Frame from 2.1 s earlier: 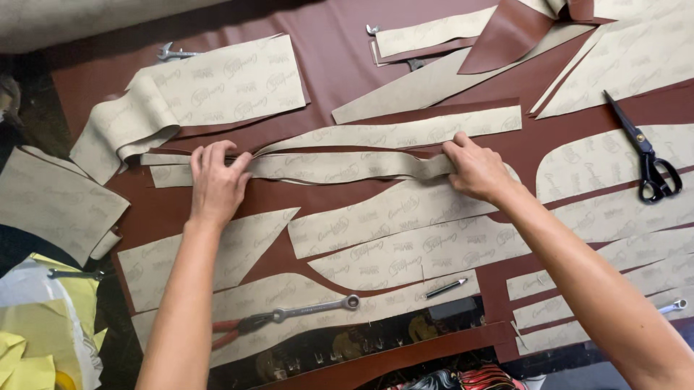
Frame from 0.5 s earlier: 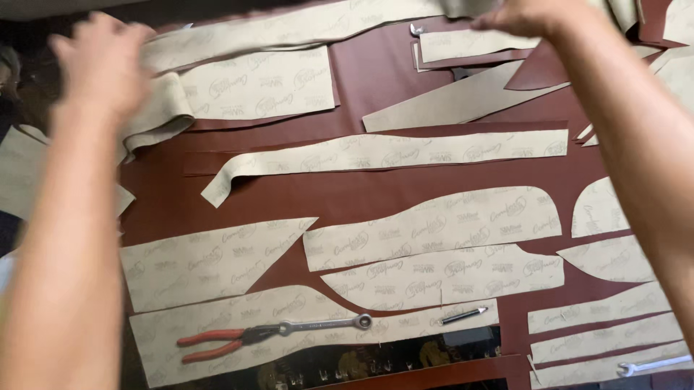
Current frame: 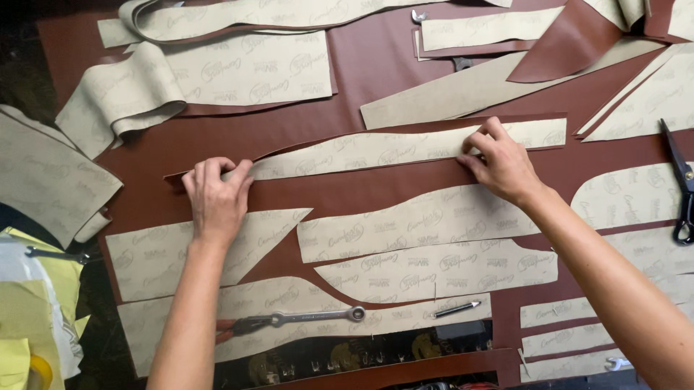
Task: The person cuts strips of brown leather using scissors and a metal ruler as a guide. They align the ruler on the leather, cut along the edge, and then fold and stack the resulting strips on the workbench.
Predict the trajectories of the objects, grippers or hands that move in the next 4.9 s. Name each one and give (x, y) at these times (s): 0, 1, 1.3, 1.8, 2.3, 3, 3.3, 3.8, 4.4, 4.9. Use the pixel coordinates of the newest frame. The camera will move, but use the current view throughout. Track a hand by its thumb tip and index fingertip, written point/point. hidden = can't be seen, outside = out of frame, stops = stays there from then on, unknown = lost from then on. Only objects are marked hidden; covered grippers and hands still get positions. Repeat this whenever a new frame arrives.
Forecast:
long beige wavy pattern strip: (374, 149) (397, 178) (403, 163) (391, 161) hidden hidden hidden hidden hidden hidden
long brown leather strip: (407, 128) (407, 128) (407, 128) hidden hidden (380, 338) (375, 350) (373, 355) (370, 347) (369, 345)
left hand: (249, 180)/(249, 164) (231, 207)/(241, 201) (231, 204)/(231, 191) (200, 186)/(187, 173) unknown
right hand: (463, 160)/(468, 150) (548, 179)/(534, 171) (579, 156)/(579, 149) unknown

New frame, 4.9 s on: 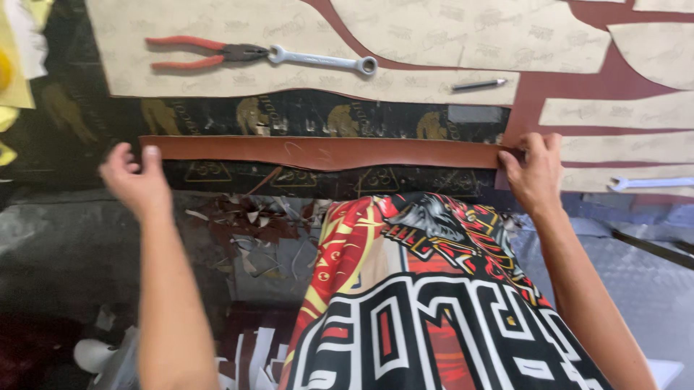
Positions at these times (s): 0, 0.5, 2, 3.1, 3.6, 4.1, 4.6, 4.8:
long brown leather strip: (325, 153) (327, 156) (338, 156) (361, 151) (382, 159) (390, 164) (333, 149) (268, 151)
left hand: (153, 153)/(133, 146) (162, 156)/(136, 147) (178, 153)/(162, 144) (285, 159)/(270, 140) (254, 157)/(229, 144) (268, 179)/(252, 167) (319, 177)/(326, 166) (332, 161)/(339, 150)
right hand: (506, 156)/(523, 144) (519, 159)/(520, 150) (526, 156)/(536, 149) (521, 163)/(530, 139) (552, 186)/(564, 165) (589, 182)/(598, 168) outside outside

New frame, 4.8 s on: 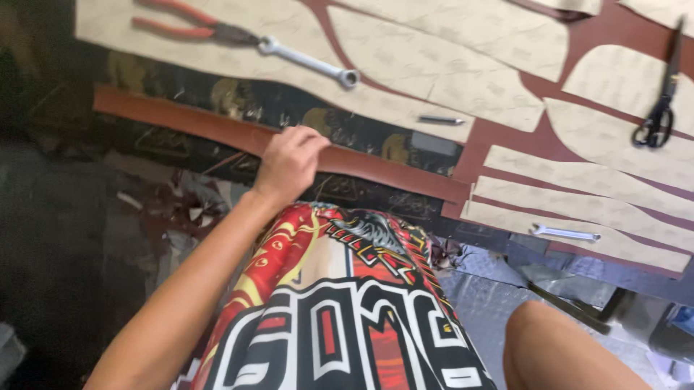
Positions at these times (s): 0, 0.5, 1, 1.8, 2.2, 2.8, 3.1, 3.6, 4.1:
long brown leather strip: (260, 139) (298, 186) (392, 129) (270, 109) (272, 99) (270, 97) (270, 100) (292, 124) (302, 113)
long brown leather strip: hidden (295, 195) (374, 183) hidden hidden (259, 104) (316, 133) (311, 114) (332, 132)
left hand: (320, 156)/(328, 148) (360, 199)/(367, 187) (423, 144)/(427, 109) (203, 92)/(170, 84) (324, 155)/(306, 133) (337, 135)/(315, 134) (312, 141)/(309, 141) (312, 168)/(298, 159) (309, 165)/(285, 137)
right hand: (642, 282)/(651, 268) (610, 273)/(607, 255) (370, 225)/(367, 180) (407, 199)/(409, 211) (404, 177)/(410, 159) (391, 186)/(395, 175) (389, 176)/(393, 172) (388, 143)/(390, 136) (403, 186)/(406, 173)

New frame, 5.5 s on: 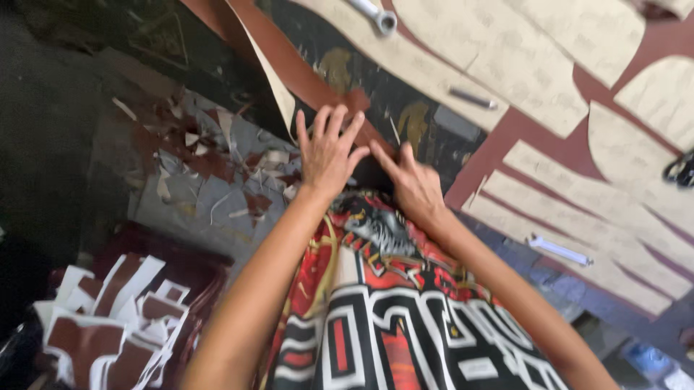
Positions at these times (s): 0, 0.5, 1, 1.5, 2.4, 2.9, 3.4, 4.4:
long brown leather strip: (271, 78) (264, 82) (267, 96) (267, 94) (214, 61) (205, 83) (205, 139) (155, 192)
long brown leather strip: (298, 70) (291, 73) (282, 69) (281, 68) (253, 63) (242, 72) (227, 155) (181, 227)
white marking pencil: hidden hidden (383, 162) (359, 146) (349, 142) (331, 158) (300, 172) (241, 277)
left hand: (365, 156)/(359, 120) (362, 150)/(351, 112) (374, 158)/(341, 104) (369, 160)/(342, 104) (216, 144)/(199, 103) (185, 81)/(181, 39) (162, 149)/(192, 108) (149, 255)/(171, 179)
right hand: (396, 181)/(374, 150) (405, 188)/(382, 158) (391, 174)/(386, 161) (377, 153)/(366, 143) (358, 143)/(346, 116) (326, 158)/(336, 147) (294, 185)/(306, 132) (238, 220)/(249, 216)

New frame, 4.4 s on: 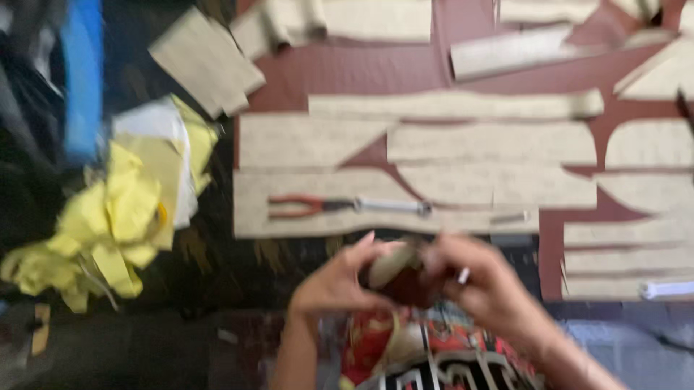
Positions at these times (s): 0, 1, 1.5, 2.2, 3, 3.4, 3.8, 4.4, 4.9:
long brown leather strip: (396, 271) (363, 258) stops
long brown leather strip: (407, 290) (354, 287) stops
large black scissors: (686, 114) (686, 114) (686, 114) (686, 114) (686, 135) (585, 254) (565, 272) (556, 266) (556, 254)
white marking pencil: (464, 275) (489, 284) (616, 258) (676, 204) outside hidden hidden hidden hidden
left hand: (395, 310)/(402, 262) (362, 246)/(353, 221) (530, 291)/(533, 278) (480, 234)/(475, 210) (487, 223)/(489, 202) (498, 226)/(503, 203) (494, 230)/(502, 206) stops
right hand: (434, 280)/(440, 274) (479, 290)/(469, 306) (596, 264)/(595, 260) outside (666, 179)/(660, 176) (567, 314)/(544, 310) (547, 332)/(529, 323) (532, 323)/(519, 312) (532, 309)/(519, 298)

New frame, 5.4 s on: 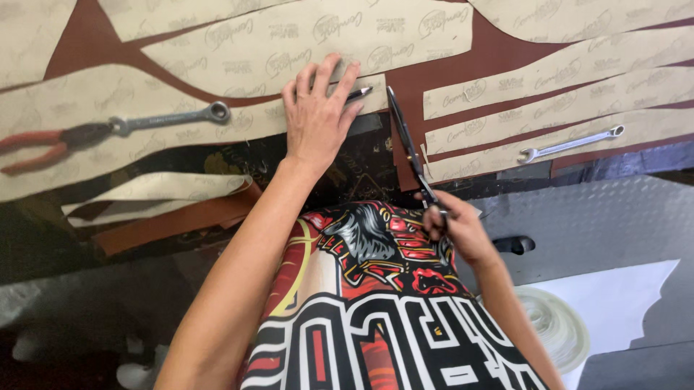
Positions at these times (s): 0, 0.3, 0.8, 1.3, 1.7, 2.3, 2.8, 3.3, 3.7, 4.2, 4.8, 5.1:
large black scissors: (413, 160) (404, 155) (328, 137) (331, 137) (336, 134) (336, 139) (341, 140) (337, 140) (323, 147) (315, 150) (285, 162) (263, 167)
left hand: (355, 104)/(355, 66) (336, 150)/(338, 138) (342, 138)/(333, 122) (330, 110)/(305, 99) (328, 111)/(306, 102) (328, 112)/(310, 106) (328, 114)/(311, 108) (325, 114)/(310, 110) (322, 117)/(311, 112) (310, 120)/(299, 113) (300, 124)/(289, 119) (303, 139)/(299, 135)
right hand: (431, 209)/(419, 195) (471, 179)/(458, 175) (478, 130)/(464, 137) (474, 137)/(460, 136) (486, 132)/(461, 130) (480, 138)/(459, 131) (491, 135)/(465, 129) (485, 132)/(463, 124) (478, 134)/(455, 126) (473, 133)/(450, 125) (456, 137)/(436, 130) (443, 135)/(424, 127)

